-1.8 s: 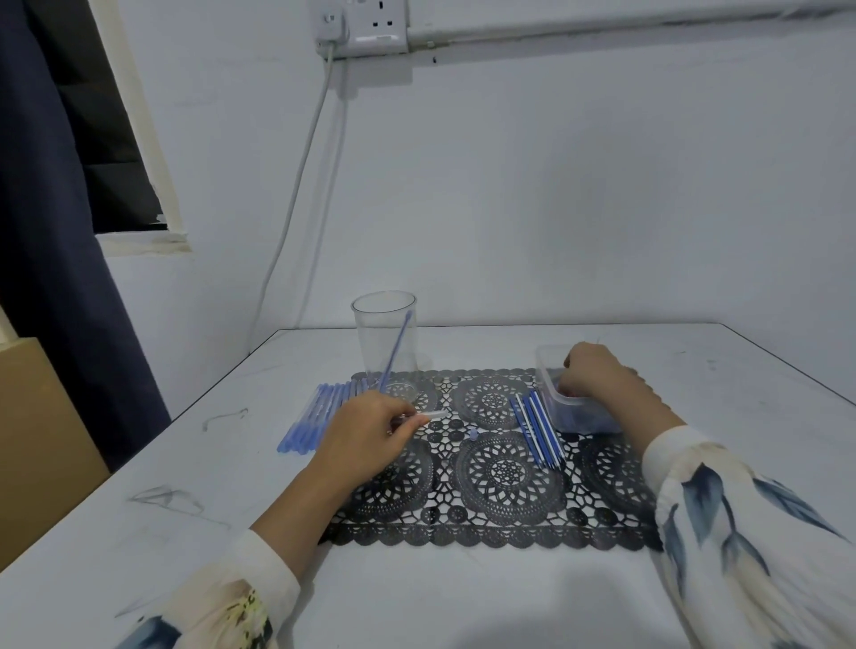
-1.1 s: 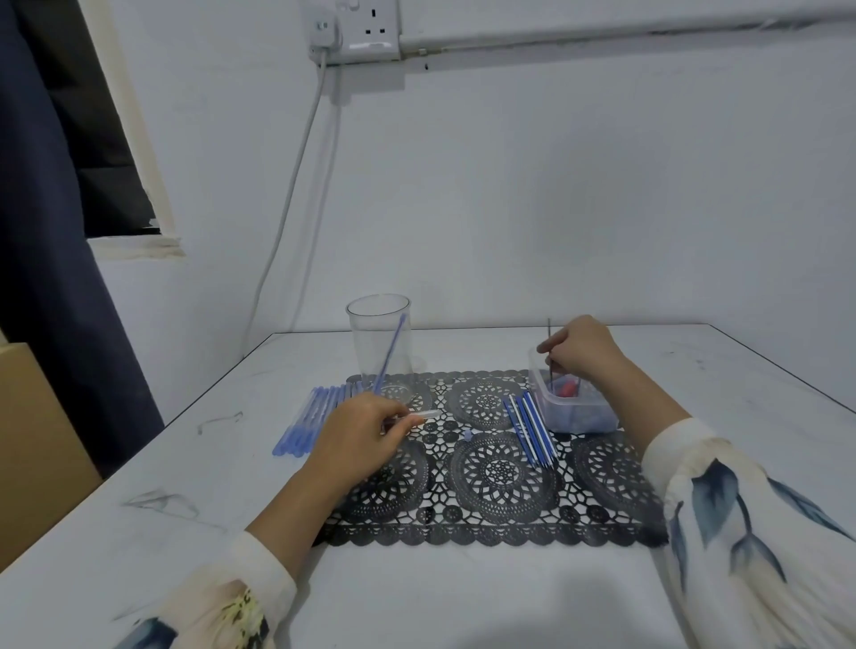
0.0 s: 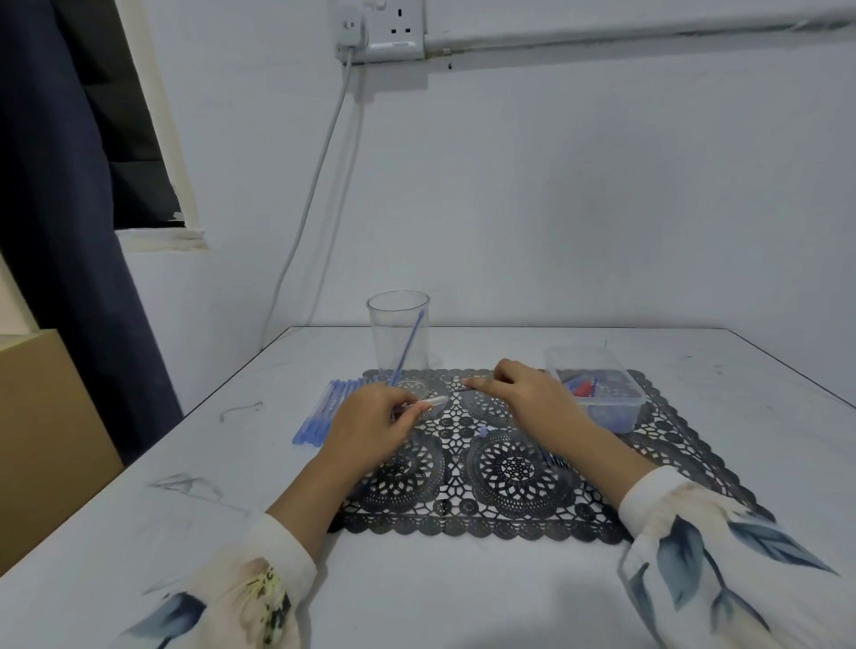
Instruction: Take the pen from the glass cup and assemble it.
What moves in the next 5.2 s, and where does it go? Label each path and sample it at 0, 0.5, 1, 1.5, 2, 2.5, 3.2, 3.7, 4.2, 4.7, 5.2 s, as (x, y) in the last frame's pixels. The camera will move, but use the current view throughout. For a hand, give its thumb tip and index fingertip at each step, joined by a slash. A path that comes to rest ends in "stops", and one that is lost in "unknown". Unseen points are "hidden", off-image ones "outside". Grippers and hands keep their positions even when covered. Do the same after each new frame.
clear pen barrel: (431, 401) (429, 401) (434, 404) (423, 396) (428, 399) (432, 401) (445, 406) stops
dark ink refill: (467, 384) (461, 386) (454, 385) (464, 387) (462, 393) (485, 393) (469, 402) hidden hidden hidden hidden
small blue pen end cap: (481, 431) (481, 431) (481, 431) (481, 431) (481, 431) (481, 431) hidden hidden hidden (475, 421) (468, 403)
left hand: (427, 399)/(423, 403) (424, 398)/(421, 403) (432, 404)/(427, 408) (422, 393)/(416, 397) (427, 398)/(422, 401) (432, 400)/(425, 400) (444, 412)/(436, 408) (447, 416)/(440, 408) (439, 409)/(432, 399) (436, 407)/(431, 395) (440, 410)/(437, 400)
right hand: (518, 404)/(473, 381) (503, 404)/(461, 382) (487, 409)/(462, 385) (502, 401)/(478, 384) (489, 408)/(468, 390) (478, 403)/(499, 391) (476, 399)/(460, 388) (478, 406)/(451, 391) (481, 407)/(467, 400) (478, 415)/(469, 409) (471, 401)/(462, 391)

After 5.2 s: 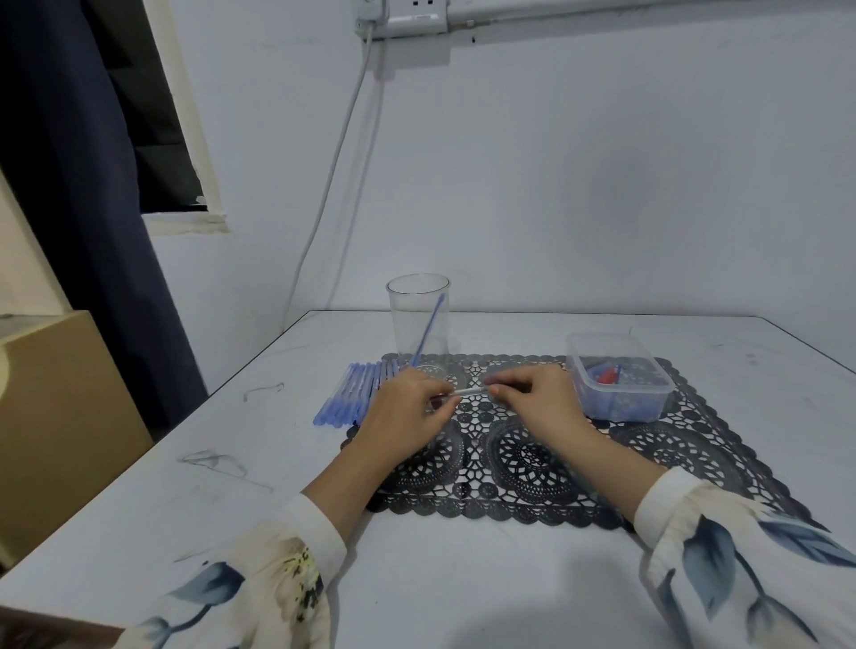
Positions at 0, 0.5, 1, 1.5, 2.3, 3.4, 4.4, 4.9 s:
clear pen barrel: (463, 392) (467, 394) (473, 398) (468, 391) (466, 390) (469, 393) (378, 336) (345, 372)
left hand: (460, 394)/(457, 384) (464, 397)/(461, 387) (469, 399)/(464, 391) (463, 397)/(459, 386) (462, 397)/(458, 386) (455, 398)/(459, 387) (378, 352)/(368, 332) (342, 382)/(343, 379)
right hand: (491, 385)/(483, 375) (487, 385)/(476, 389) (486, 378)/(493, 407) (484, 383)/(487, 400) (481, 387)/(480, 393) (486, 392)/(489, 403) (449, 430)/(463, 386) (447, 436)/(461, 391)

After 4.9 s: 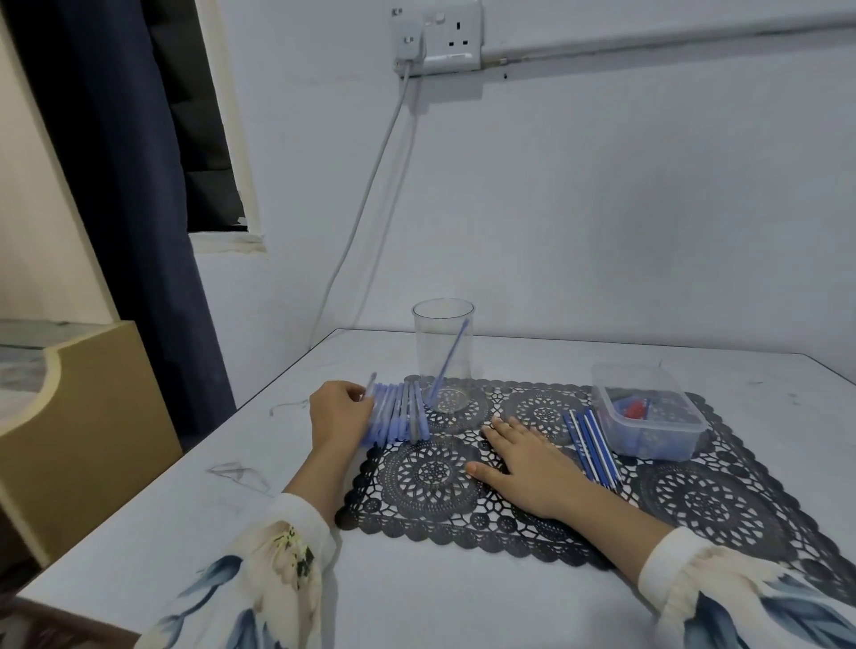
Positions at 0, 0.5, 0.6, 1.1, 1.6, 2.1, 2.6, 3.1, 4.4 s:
clear pen barrel: (368, 392) (370, 394) (370, 394) (365, 394) (365, 391) hidden hidden hidden (347, 416)
clear blue ballpoint pen: (447, 361) (447, 361) (447, 361) (447, 361) (447, 361) (447, 361) (449, 359) (460, 336) (485, 421)
left hand: (365, 401)/(366, 399) (364, 413)/(370, 413) (362, 413)/(369, 419) (369, 401)/(361, 416) (359, 401)/(367, 409) (399, 301)/(404, 305) (463, 342)/(451, 337) (456, 318)/(449, 320) (479, 422)/(479, 412)
right hand: (467, 463)/(483, 417) (466, 461)/(481, 417) (466, 462)/(481, 417) (464, 461)/(481, 416) (467, 461)/(481, 417) (467, 462)/(481, 418) (475, 462)/(481, 415) (471, 463)/(481, 417) (497, 429)/(489, 403)

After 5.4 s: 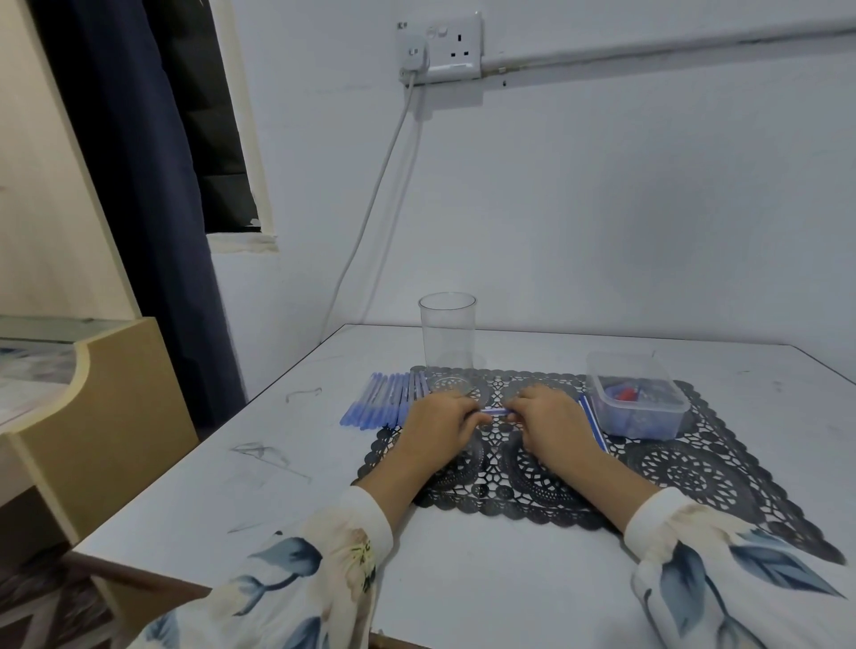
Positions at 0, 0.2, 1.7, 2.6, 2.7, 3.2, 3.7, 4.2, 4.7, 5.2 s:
left hand: (494, 410)/(482, 412) (497, 413)/(485, 417) (483, 419)/(454, 440) (476, 407)/(466, 423) (477, 406)/(468, 423) (478, 405)/(461, 425) stops
right hand: (521, 446)/(513, 431) (525, 451)/(515, 433) (505, 431)/(493, 415) (505, 423)/(489, 403) (505, 423)/(489, 403) (507, 423)/(492, 402) (513, 422)/(493, 403) (509, 420)/(495, 404) (506, 414)/(494, 407) (513, 417)/(498, 412)

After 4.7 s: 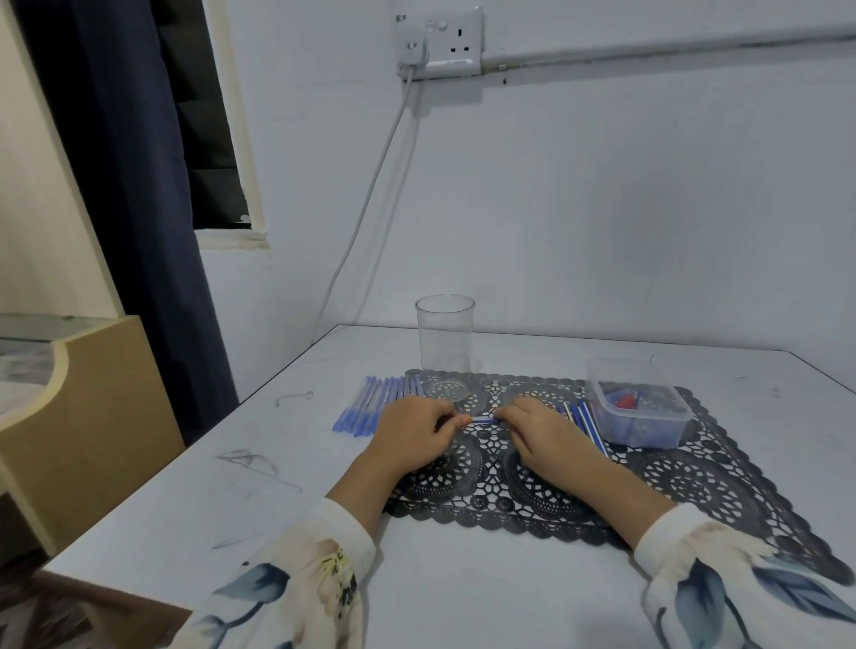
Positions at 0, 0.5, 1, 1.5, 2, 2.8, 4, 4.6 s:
clear blue ballpoint pen: (480, 419) (481, 421) (480, 420) (473, 417) (465, 409) (466, 412) stops
left hand: (468, 410)/(454, 427) (470, 411)/(456, 432) (467, 412)/(455, 433) (464, 406)/(448, 427) (454, 399)/(439, 422) (457, 402)/(440, 426) (467, 402)/(450, 422) (467, 404)/(450, 423)
right hand: (506, 421)/(493, 414) (513, 425)/(498, 420) (515, 424)/(494, 416) (518, 410)/(497, 386) (513, 411)/(519, 417) (502, 436)/(496, 432) (513, 425)/(498, 403) (546, 420)/(534, 406)

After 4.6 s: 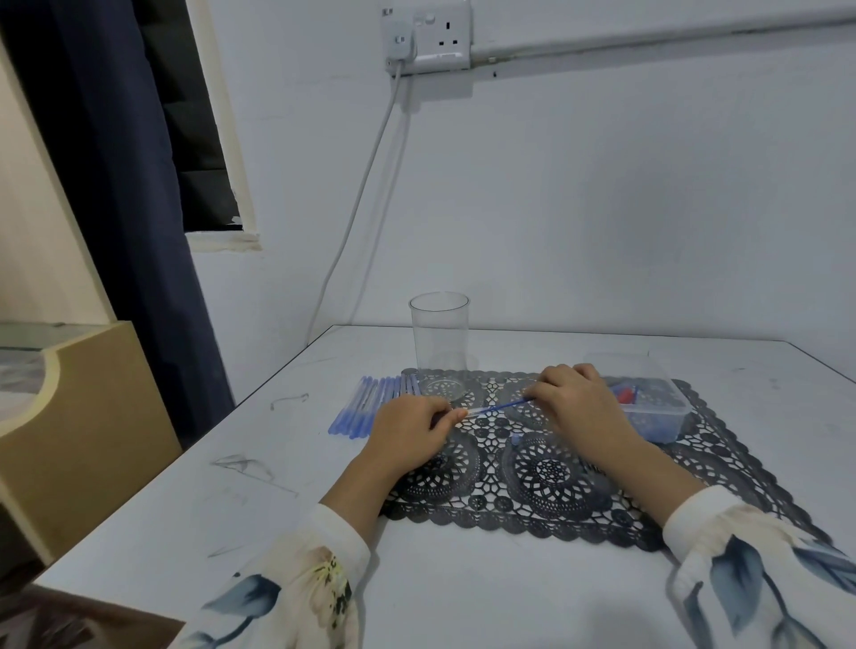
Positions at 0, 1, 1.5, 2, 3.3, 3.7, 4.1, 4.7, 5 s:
blue ink refill: (503, 405) (573, 445) (539, 433) stops
blue ink refill: hidden hidden hidden hidden (595, 332) (532, 352) (504, 395) (541, 385) (545, 386)
right hand: (543, 417)/(531, 403) (566, 413)/(548, 419) (607, 365)/(591, 356) (618, 394)/(630, 388) (596, 340)/(591, 329) (544, 375)/(521, 361) (510, 408)/(502, 395) (538, 406)/(498, 380) (536, 410)/(499, 385)

